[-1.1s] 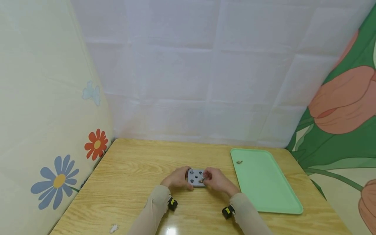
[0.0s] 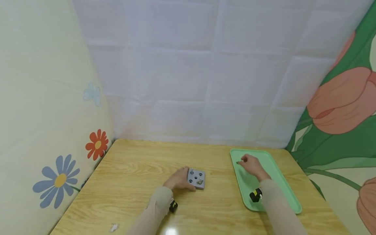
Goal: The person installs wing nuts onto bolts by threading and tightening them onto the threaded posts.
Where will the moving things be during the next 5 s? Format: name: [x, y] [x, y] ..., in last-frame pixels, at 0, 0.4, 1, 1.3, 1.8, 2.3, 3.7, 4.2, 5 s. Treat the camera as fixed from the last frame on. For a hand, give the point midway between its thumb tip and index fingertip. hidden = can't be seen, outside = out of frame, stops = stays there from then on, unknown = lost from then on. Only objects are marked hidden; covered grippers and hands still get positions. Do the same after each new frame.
metal wing nut: [200, 182] [197, 183] [199, 183] [196, 183] [197, 183] [195, 183] [192, 183] stops
metal wing nut: [239, 163] [239, 163] [239, 162] [238, 164] [239, 164] [236, 163] [203, 170] [201, 170] [200, 169]
right hand: [242, 163] [244, 161] [242, 165] [242, 167] [238, 168] [236, 166] [206, 172] [203, 173] [202, 172]

